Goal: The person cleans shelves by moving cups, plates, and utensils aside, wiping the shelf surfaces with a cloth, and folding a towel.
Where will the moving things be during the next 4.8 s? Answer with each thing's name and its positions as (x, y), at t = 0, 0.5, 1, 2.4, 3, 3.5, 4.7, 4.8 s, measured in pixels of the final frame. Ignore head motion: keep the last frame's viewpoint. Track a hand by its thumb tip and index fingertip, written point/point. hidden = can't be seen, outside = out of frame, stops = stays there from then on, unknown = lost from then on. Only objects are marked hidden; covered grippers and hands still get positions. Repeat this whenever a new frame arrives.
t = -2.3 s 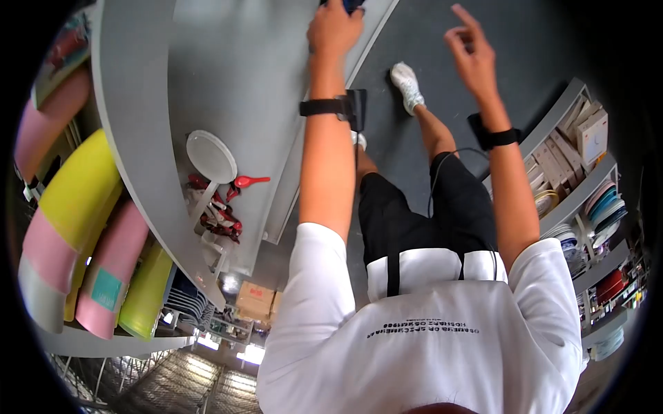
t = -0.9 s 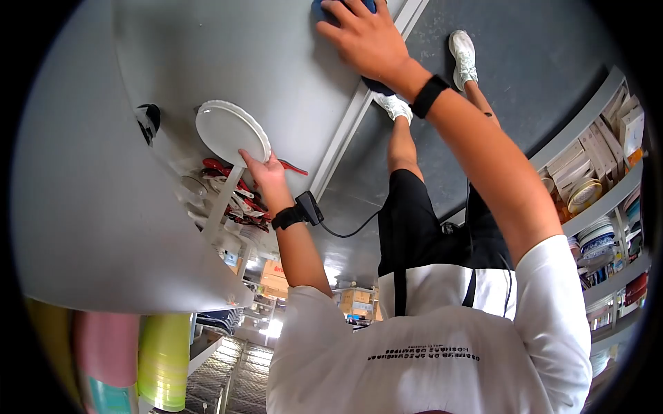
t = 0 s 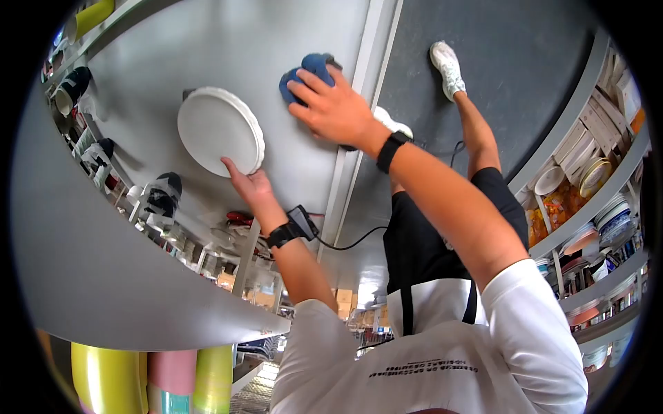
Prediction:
blue and gray cloth: (308, 77) (307, 81) (311, 81) (163, 98) (218, 176) (269, 139) (249, 109) (281, 95)
stack of white plates: (221, 131) (234, 28) (256, 20) (259, 32) hidden hidden (251, 74) (251, 74)
left hand: (220, 159)/(227, 151) (214, 51)/(209, 49) (223, 54)/(211, 66) (164, 112)/(153, 94) (233, 184)/(207, 173) (260, 172)/(244, 139) (282, 100)/(251, 83) (314, 105)/(287, 81)
right hand: (309, 115)/(300, 105) (307, 112)/(302, 105) (309, 109)/(300, 101) (323, 5)/outside (313, 12)/outside (364, 67)/(362, 26) (354, 168)/(330, 157) (351, 150)/(329, 133)

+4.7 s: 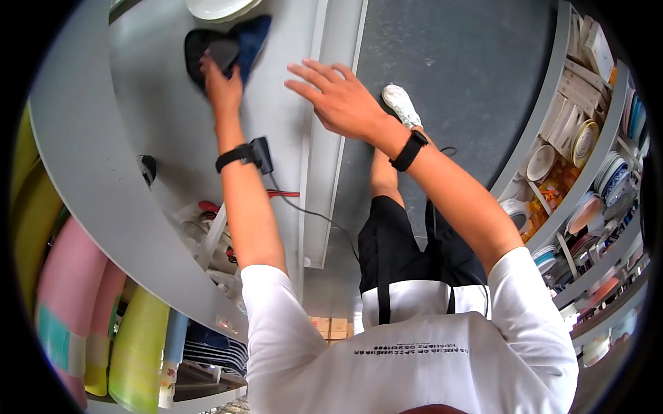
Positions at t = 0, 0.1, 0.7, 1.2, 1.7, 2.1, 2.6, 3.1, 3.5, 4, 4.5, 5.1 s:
blue and gray cloth: (226, 50) (257, 36) (270, 111) (286, 139) (273, 128) (276, 132) (206, 110) (182, 124) stops
stack of black bowls with white wrapping: (147, 169) (147, 169) (147, 169) (147, 169) (147, 169) (147, 169) (147, 169) (147, 169) (146, 176) (138, 167) (136, 165) (126, 151)
left hand: (258, 51)/(232, 35) (287, 51)/(263, 28) (306, 139)/(287, 134) (321, 189)/(317, 182) (323, 327)/(315, 322) (370, 324)/(367, 319) (373, 261)/(372, 260) (346, 234)/(346, 238) (291, 241)/(286, 250) (292, 237)/(285, 243) (292, 238)/(289, 239) (293, 238)/(289, 237)
right hand: (324, 91)/(297, 72) (320, 76)/(296, 50) (317, 150)/(281, 126) (299, 154)/(275, 139) (298, 125)/(277, 120) (286, 117)/(267, 119) (202, 96)/(183, 105) (165, 138)/(159, 129) (151, 188)/(138, 182) (151, 157)/(136, 161) (145, 153)/(137, 153) (123, 130)/(116, 129)

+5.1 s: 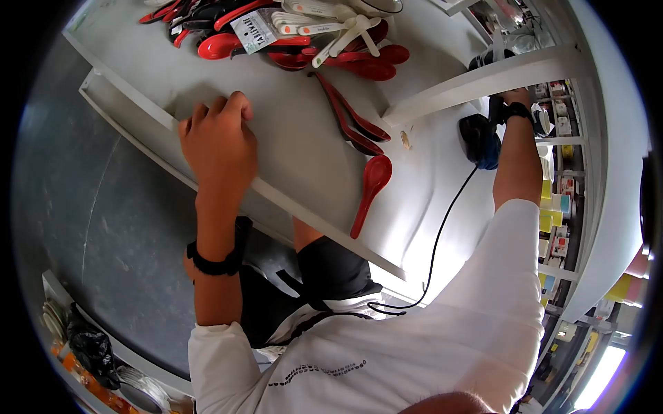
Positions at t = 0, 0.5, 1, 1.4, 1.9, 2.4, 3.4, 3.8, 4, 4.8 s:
blue and gray cloth: (480, 141) (480, 141) (480, 141) (468, 113) (479, 80) (438, 51) (423, 56) (437, 94) (436, 159) hidden
stack of black bowls with white wrapping: (491, 62) (525, 132) (532, 154) (536, 154) (536, 154) (536, 154) (536, 154) (536, 154) (536, 154) hidden
left hand: (230, 122)/(241, 119) (236, 121)/(246, 117) (237, 117)/(247, 113) (232, 119)/(242, 114) (242, 118)/(245, 114) (235, 119)/(242, 115) (235, 111)/(241, 108) (233, 160)/(242, 159) (248, 383)/(249, 389) unknown
right hand: (501, 85)/(503, 79) (522, 139)/(524, 138) (537, 159)/(532, 173) (472, 129)/(482, 105) (480, 84)/(480, 75) (450, 86)/(453, 68) (433, 74)/(417, 43) (440, 132)/(427, 94) (437, 196)/(419, 152) outside/(581, 364)

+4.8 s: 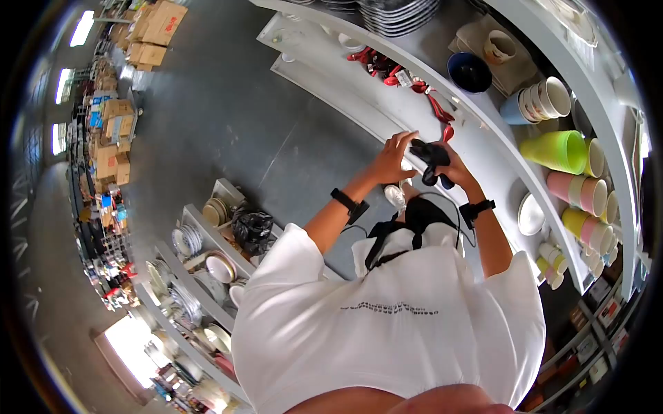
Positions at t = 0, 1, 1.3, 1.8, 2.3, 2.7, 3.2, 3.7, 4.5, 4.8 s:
blue and gray cloth: (430, 160) (329, 76) (321, 65) (326, 59) (344, 64) stops
red and black ladle spoon: (446, 134) (446, 134) (446, 134) (446, 134) (449, 136) (451, 137) (450, 136) (449, 135) (455, 142) (463, 166)
small stack of red and black ladle spoons: (438, 110) (438, 110) (438, 110) (438, 110) (438, 110) (438, 110) (438, 110) (442, 112) (436, 117) (456, 130)
left hand: (415, 173)/(414, 133) (331, 78)/(330, 65) (320, 67)/(324, 55) (320, 57)/(332, 49) (355, 75)/(361, 70) (413, 74)/(415, 73) (433, 79)/(435, 65) (441, 106)/(447, 99) (439, 124)/(437, 118) (463, 140)/(456, 134)
right hand: (433, 175)/(427, 147) (429, 161)/(438, 160) (436, 166)/(448, 167) (445, 152)/(459, 154) (440, 141)/(450, 143) (440, 141)/(449, 141) (439, 139)/(448, 138) (441, 142)/(453, 142) (445, 143)/(454, 145) (456, 160)/(463, 166)

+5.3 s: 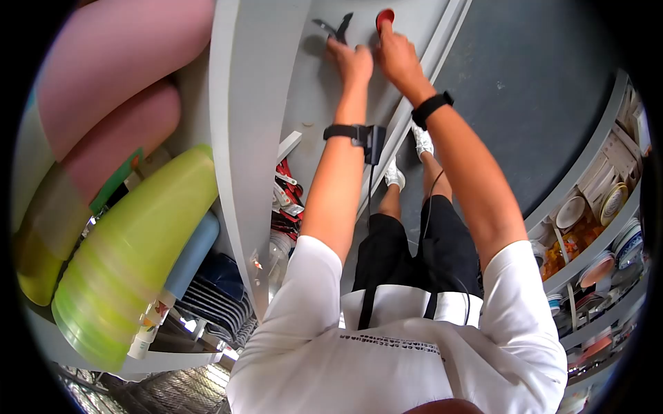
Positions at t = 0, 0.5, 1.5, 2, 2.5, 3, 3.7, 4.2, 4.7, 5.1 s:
small stack of red and black ladle spoons: (336, 29) hidden hidden hidden hidden hidden hidden (365, 28) hidden hidden
bundle of white, red and black spoons with tag: (287, 188) (287, 188) (294, 199) (299, 207) (295, 198) (292, 181) (324, 152) (307, 86) (341, 64) (337, 54)

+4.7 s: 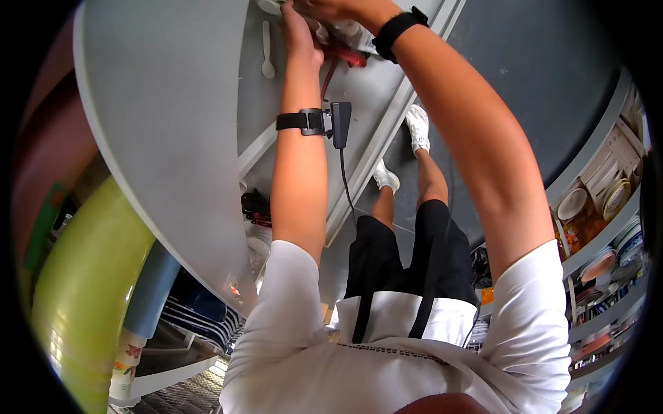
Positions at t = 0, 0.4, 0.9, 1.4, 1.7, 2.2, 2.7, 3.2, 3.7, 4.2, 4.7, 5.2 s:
bundle of black and red spoons: (257, 207) (257, 207) (257, 207) (257, 207) (280, 215) (291, 190) (285, 216) (281, 227) (290, 232) (294, 230) (292, 211) (293, 187)
left hand: (292, 4)/outside (264, 54)/(255, 49) (311, 37)/(299, 26) (323, 198)/(304, 182) (272, 217)/(257, 214) (264, 200)/(261, 205) (269, 206)/(259, 219) (270, 211)/(256, 207) (269, 211)/(255, 209) (267, 201)/(260, 192) (271, 195)/(276, 184) (293, 189)/(306, 170)
right hand: outside (336, 51)/(338, 33) (363, 97)/(359, 83) (369, 148)/(366, 133) (356, 219)/(352, 210) (297, 210)/(308, 187) (285, 206)/(302, 185) (274, 209)/(281, 186) (270, 211)/(277, 187) (270, 210)/(276, 185) (274, 199)/(282, 169) (296, 195)/(300, 160)

